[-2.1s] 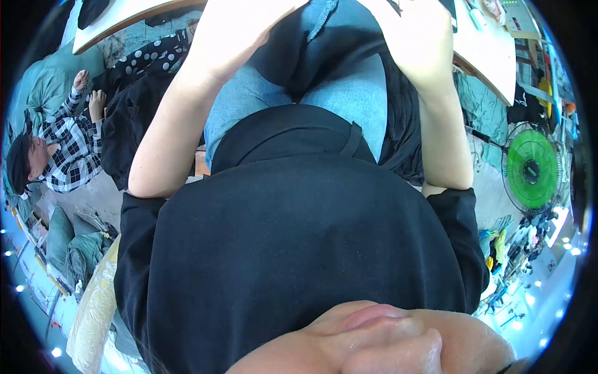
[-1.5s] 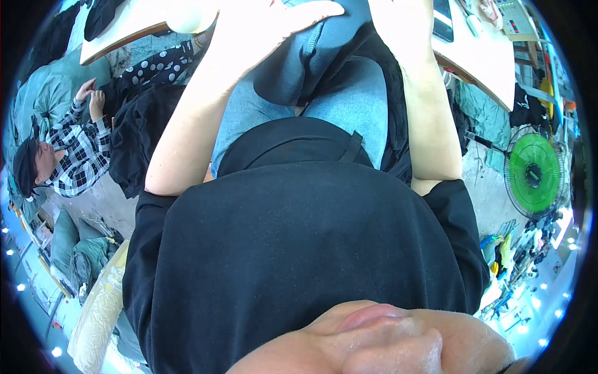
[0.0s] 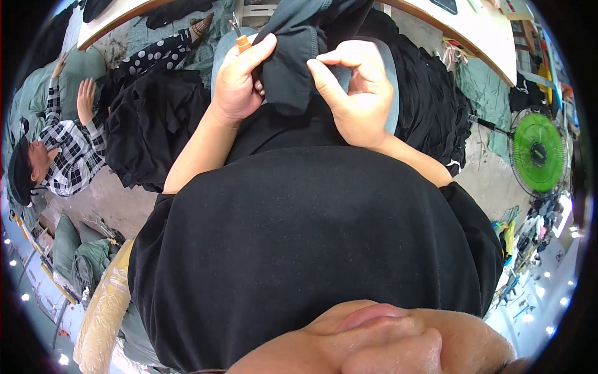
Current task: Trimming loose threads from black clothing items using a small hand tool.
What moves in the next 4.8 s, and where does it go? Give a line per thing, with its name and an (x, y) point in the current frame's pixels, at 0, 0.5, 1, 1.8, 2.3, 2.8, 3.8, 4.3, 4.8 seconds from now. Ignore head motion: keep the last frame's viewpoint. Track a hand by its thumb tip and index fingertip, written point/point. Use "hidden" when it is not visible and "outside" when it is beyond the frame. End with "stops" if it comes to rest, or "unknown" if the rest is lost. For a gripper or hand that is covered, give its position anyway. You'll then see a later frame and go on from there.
black garment: (299, 45) (298, 41) (296, 41) (279, 52) (334, 35) (304, 35) (289, 45) (292, 42) (297, 39)
orange-handled seam ripper: (242, 41) (239, 42) (236, 42) (192, 67) (333, 23) (249, 82) (255, 99) (262, 92) (269, 80)
left hand: (270, 37)/(288, 42) (266, 37)/(285, 41) (263, 34)/(276, 42) (220, 63)/(226, 44) (321, 26)/outside (246, 97)/(245, 82) (255, 111)/(252, 100) (265, 102)/(260, 93) (270, 90)/(267, 81)
right hand: (315, 70)/(326, 59) (295, 73)/(298, 66) (289, 84)/(296, 85) (274, 113)/(278, 112) (278, 83)/(273, 81) (260, 90)/(262, 86) (267, 96)/(269, 91) (271, 96)/(270, 88) (276, 97)/(271, 89)

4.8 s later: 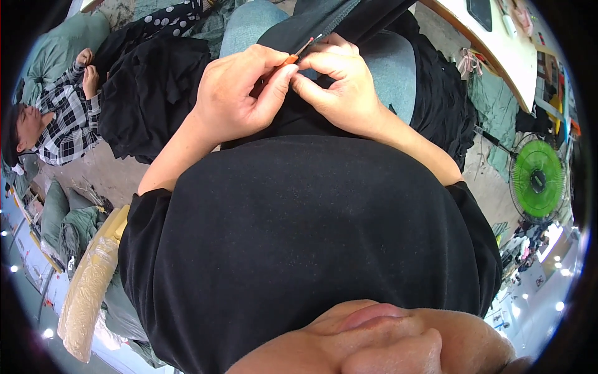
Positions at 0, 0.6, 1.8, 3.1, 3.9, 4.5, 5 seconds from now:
orange-handled seam ripper: (291, 60) (301, 48) (305, 54) (316, 49) (317, 50) (323, 45) (321, 47)
left hand: (290, 71)/(289, 60) (299, 60)/(299, 51) (300, 62)/(304, 53) (313, 61)/(314, 48) (312, 63)/(316, 52) (321, 56)/(322, 48) (319, 60)/(321, 50)
right hand: (294, 79)/(289, 70) (295, 83)/(293, 74) (297, 79)/(302, 76) (331, 47)/(332, 37) (329, 48)/(332, 40) (328, 51)/(331, 41) (327, 53)/(331, 41)

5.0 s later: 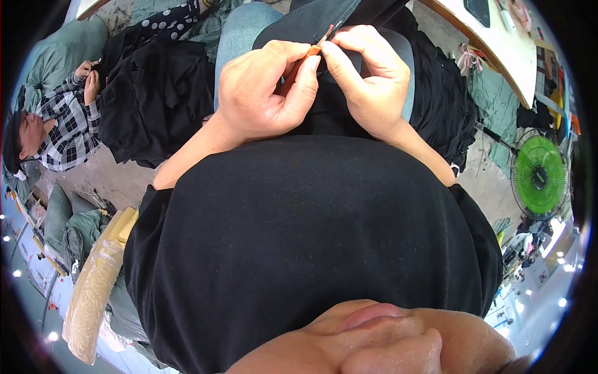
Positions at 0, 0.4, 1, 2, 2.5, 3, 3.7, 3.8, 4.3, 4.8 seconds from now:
orange-handled seam ripper: (314, 50) (312, 49) (317, 37) (297, 48) (294, 57) (290, 49) (308, 49) stops
left hand: (313, 63)/(314, 53) (313, 62)/(314, 54) (318, 48)/(313, 42) (322, 55)/(324, 32) (305, 60)/(304, 57) (306, 59)/(298, 50) (300, 60)/(307, 41) (300, 59)/(308, 41) (301, 60)/(308, 42) (305, 61)/(309, 45)
right hand: (321, 55)/(324, 43) (321, 54)/(324, 42) (321, 54)/(324, 42) (345, 27)/(346, 23) (359, 28)/(344, 25) (326, 37)/(324, 30) stops

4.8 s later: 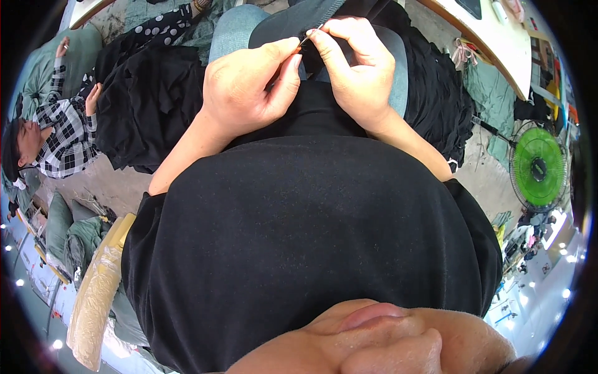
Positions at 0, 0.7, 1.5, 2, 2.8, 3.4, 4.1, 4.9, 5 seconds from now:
black garment: (313, 17) (313, 18) (316, 16) (318, 13) (338, 8) (356, 8) (354, 7) outside outside
orange-handled seam ripper: (297, 49) (298, 50) (303, 44) (310, 38) (322, 20) (334, 1) (337, 2) (341, 3) outside
left hand: (295, 61)/(298, 45) (294, 63)/(298, 47) (300, 56)/(305, 41) (310, 49)/(308, 39) (324, 32)/(320, 24) (334, 11)/(337, 1) outside (339, 25)/(342, 2) (345, 23)/outside
right hand: (314, 39)/(313, 34) (313, 40)/(313, 35) (315, 41)/(318, 34) (316, 42)/(319, 33) (316, 40)/(318, 32) (312, 45)/(315, 32) (311, 45)/(315, 37) (328, 24)/(332, 18) (328, 26)/(331, 20)

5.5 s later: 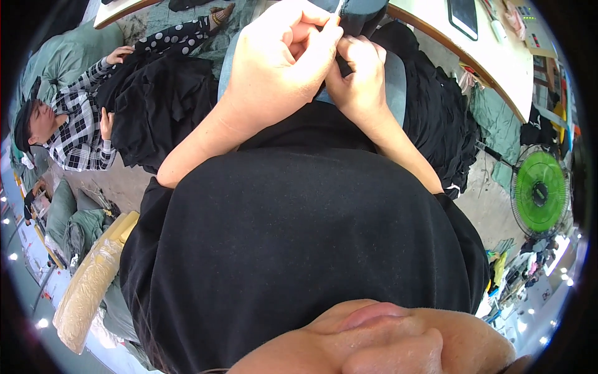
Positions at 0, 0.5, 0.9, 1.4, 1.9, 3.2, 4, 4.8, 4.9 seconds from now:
black garment: (358, 17) (359, 17) (359, 17) (343, 22) (346, 19) (287, 67) (331, 50) (327, 17) (326, 17)
orange-handled seam ripper: (335, 19) (339, 7) hidden hidden hidden (222, 31) hidden hidden hidden
left hand: (334, 37)/(337, 25) (343, 23)/(334, 20) (347, 7)/(334, 5) outside outside (269, 39)/(277, 32) outside outside outside
right hand: (324, 53)/(326, 48) (323, 56)/(326, 47) (323, 54)/(326, 46) (321, 53)/(324, 47) (322, 59)/(325, 52) (312, 87)/(309, 81) (406, 34)/(403, 31) (371, 33)/(378, 31) (367, 33)/(375, 31)

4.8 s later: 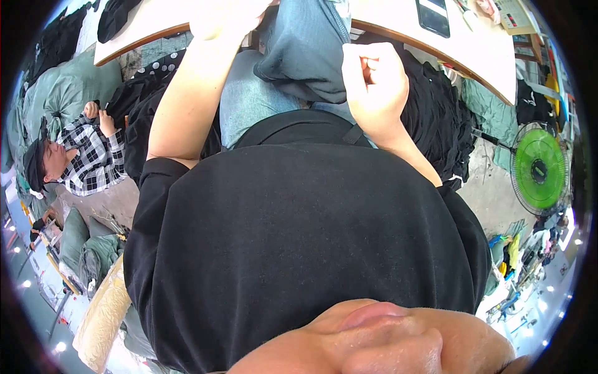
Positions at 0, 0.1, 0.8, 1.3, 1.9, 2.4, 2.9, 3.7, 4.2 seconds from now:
black garment: (305, 49) (305, 48) (301, 50) (300, 48) (300, 55) (306, 73) (330, 79) (291, 62) (294, 52)
orange-handled seam ripper: hidden hidden hidden hidden hidden (291, 98) (305, 101) (266, 117) (274, 122)
left hand: outside outside outside outside outside (309, 106)/(306, 88) (309, 94)/(314, 75) (282, 117)/(279, 115) (285, 123)/(281, 120)
right hand: (344, 57)/(350, 54) (342, 57)/(348, 55) (332, 62)/(341, 61) (338, 59)/(344, 62) (321, 77)/(332, 75) (323, 99)/(321, 86) (359, 84)/(346, 69) (435, 9)/(450, 10) outside

